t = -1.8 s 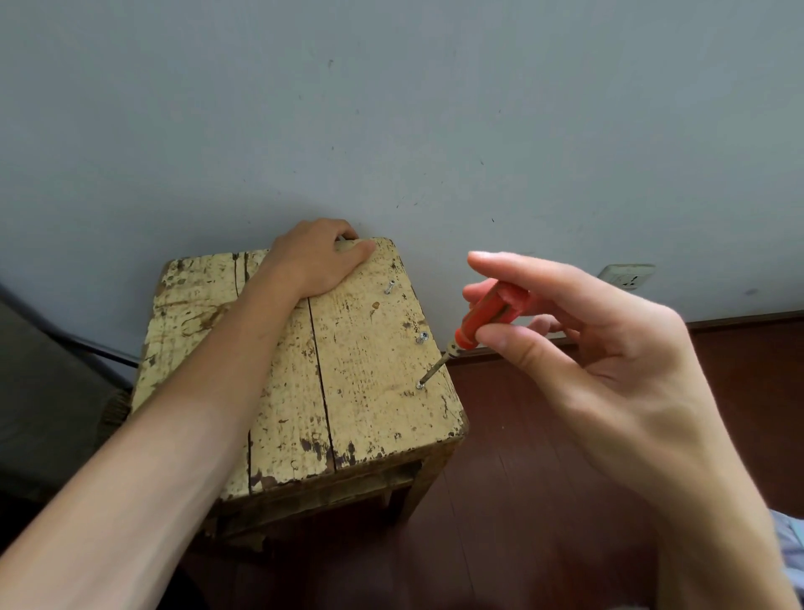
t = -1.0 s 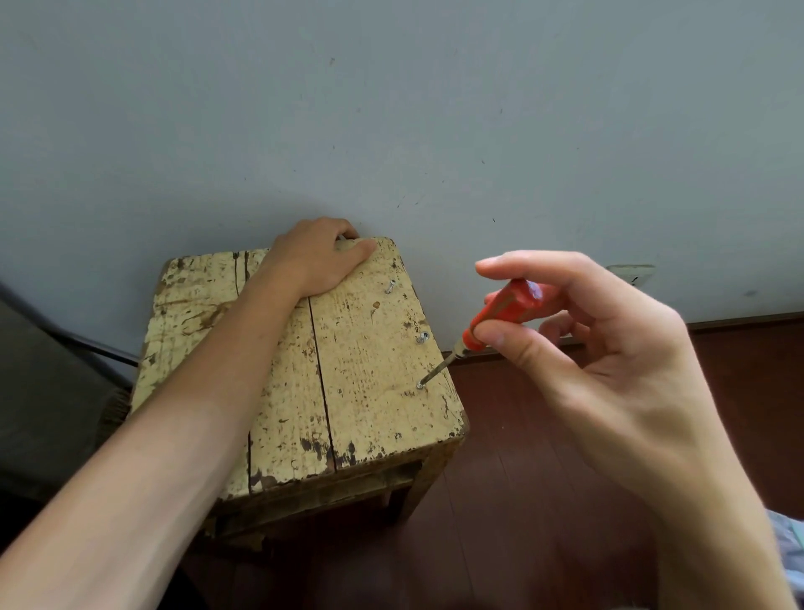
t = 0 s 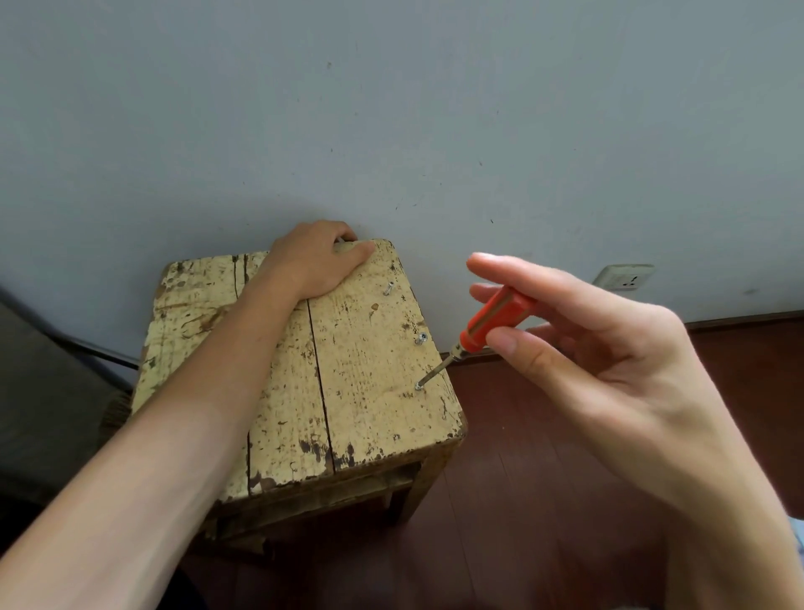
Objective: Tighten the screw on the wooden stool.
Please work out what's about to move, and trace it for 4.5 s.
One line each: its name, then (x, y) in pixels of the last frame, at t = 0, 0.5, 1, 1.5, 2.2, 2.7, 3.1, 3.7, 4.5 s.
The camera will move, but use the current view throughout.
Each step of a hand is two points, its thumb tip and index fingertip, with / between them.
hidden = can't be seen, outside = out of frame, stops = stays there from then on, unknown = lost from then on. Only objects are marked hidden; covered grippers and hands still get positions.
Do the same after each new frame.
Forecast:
right hand: (497, 336)/(483, 260) (474, 331)/(479, 273) (496, 342)/(483, 256) (492, 344)/(474, 251) (484, 340)/(466, 263) (461, 333)/(474, 268) (503, 333)/(485, 257) (497, 343)/(480, 255) (505, 341)/(479, 260)

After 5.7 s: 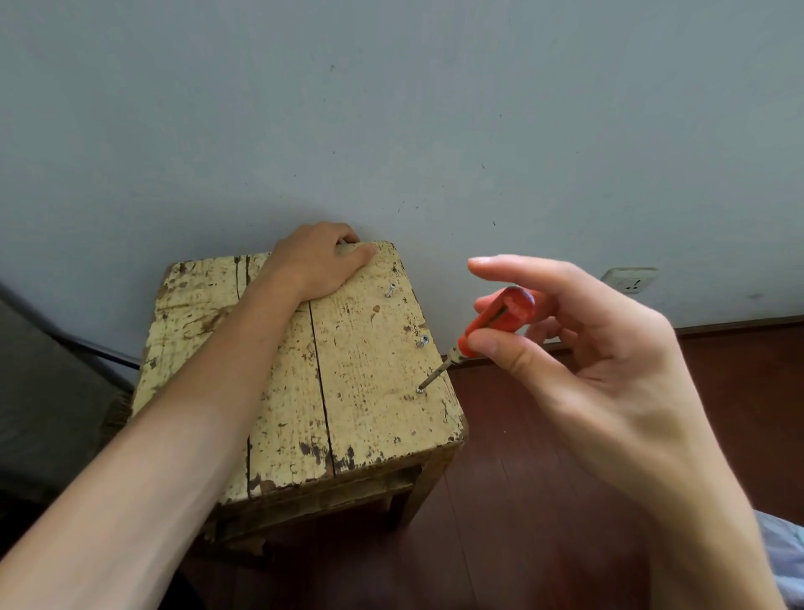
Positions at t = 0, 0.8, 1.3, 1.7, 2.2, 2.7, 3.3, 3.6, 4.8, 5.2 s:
right hand: (478, 339)/(479, 267) (485, 335)/(483, 259) (509, 331)/(492, 258) (471, 337)/(492, 283) (501, 341)/(490, 275) (469, 333)/(468, 281) (464, 334)/(475, 268) (483, 331)/(483, 253) (481, 324)/(494, 254) (492, 330)/(481, 281)

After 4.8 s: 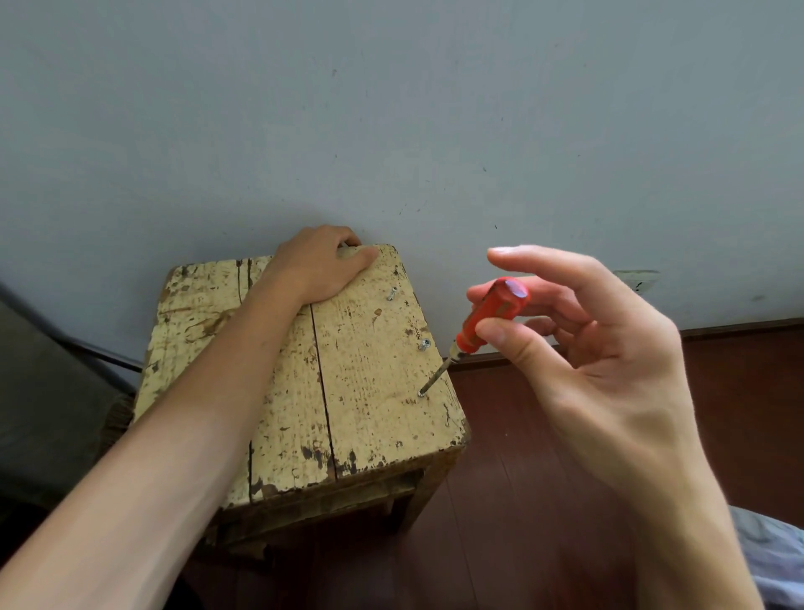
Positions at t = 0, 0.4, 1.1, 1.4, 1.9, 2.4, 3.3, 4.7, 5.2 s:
right hand: (483, 328)/(497, 258) (495, 334)/(483, 285) (489, 319)/(485, 269) (503, 344)/(483, 279) (487, 321)/(478, 266) (476, 338)/(493, 289) (458, 333)/(457, 279) (461, 334)/(474, 273) (473, 346)/(481, 295)

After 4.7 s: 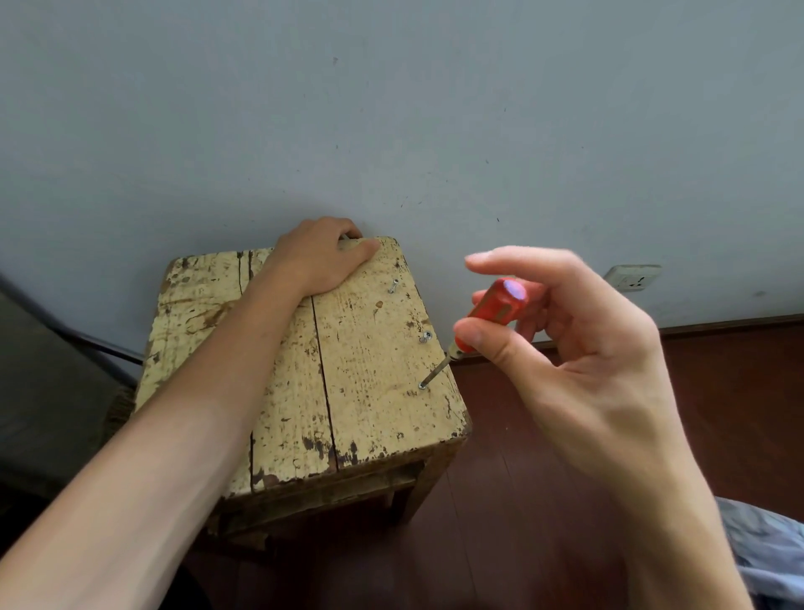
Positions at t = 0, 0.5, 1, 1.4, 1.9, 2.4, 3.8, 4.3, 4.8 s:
right hand: (463, 324)/(476, 263) (474, 337)/(484, 285) (495, 337)/(479, 259) (465, 321)/(462, 272) (469, 326)/(477, 284) (498, 335)/(480, 266) (502, 314)/(495, 251) (484, 312)/(492, 282) (478, 317)/(469, 275)

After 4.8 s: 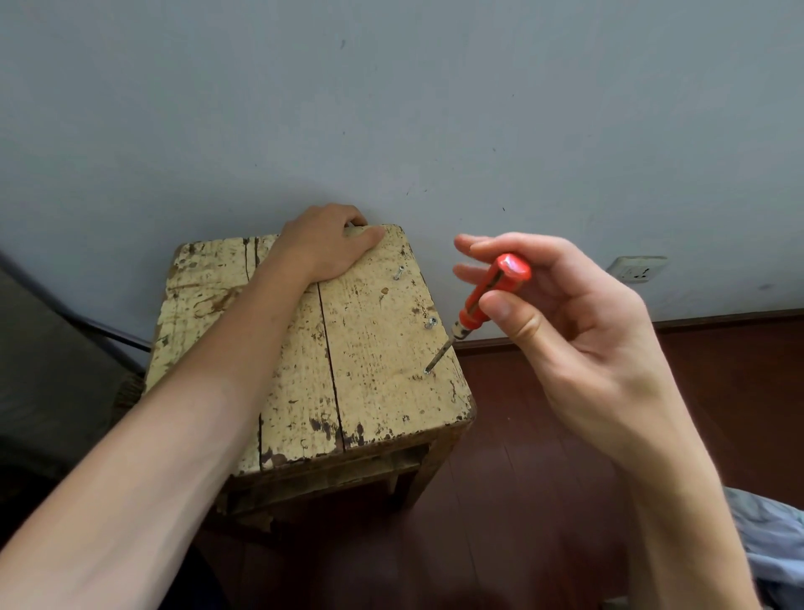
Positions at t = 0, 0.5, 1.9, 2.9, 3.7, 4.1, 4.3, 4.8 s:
red-handled screwdriver: (475, 312) (467, 309) (517, 291) (549, 270) (527, 266) (514, 263) (495, 261) (466, 246)
right hand: (486, 298)/(478, 256) (465, 289)/(475, 254) (559, 222)/(542, 222) (622, 219)/(569, 243) (590, 215)/(542, 242) (570, 207)/(523, 238) (534, 207)/(492, 233) (477, 183)/(428, 184)

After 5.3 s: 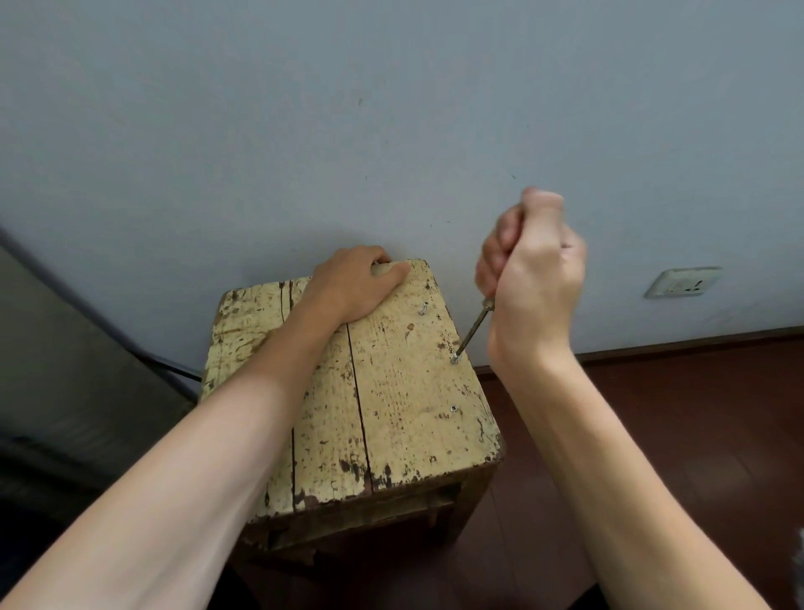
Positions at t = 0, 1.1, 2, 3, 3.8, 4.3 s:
right hand: (517, 198)/(513, 251) (510, 203)/(490, 223) (466, 199)/(442, 252) (521, 219)/(506, 257) (507, 213)/(476, 193) (534, 217)/(523, 263)

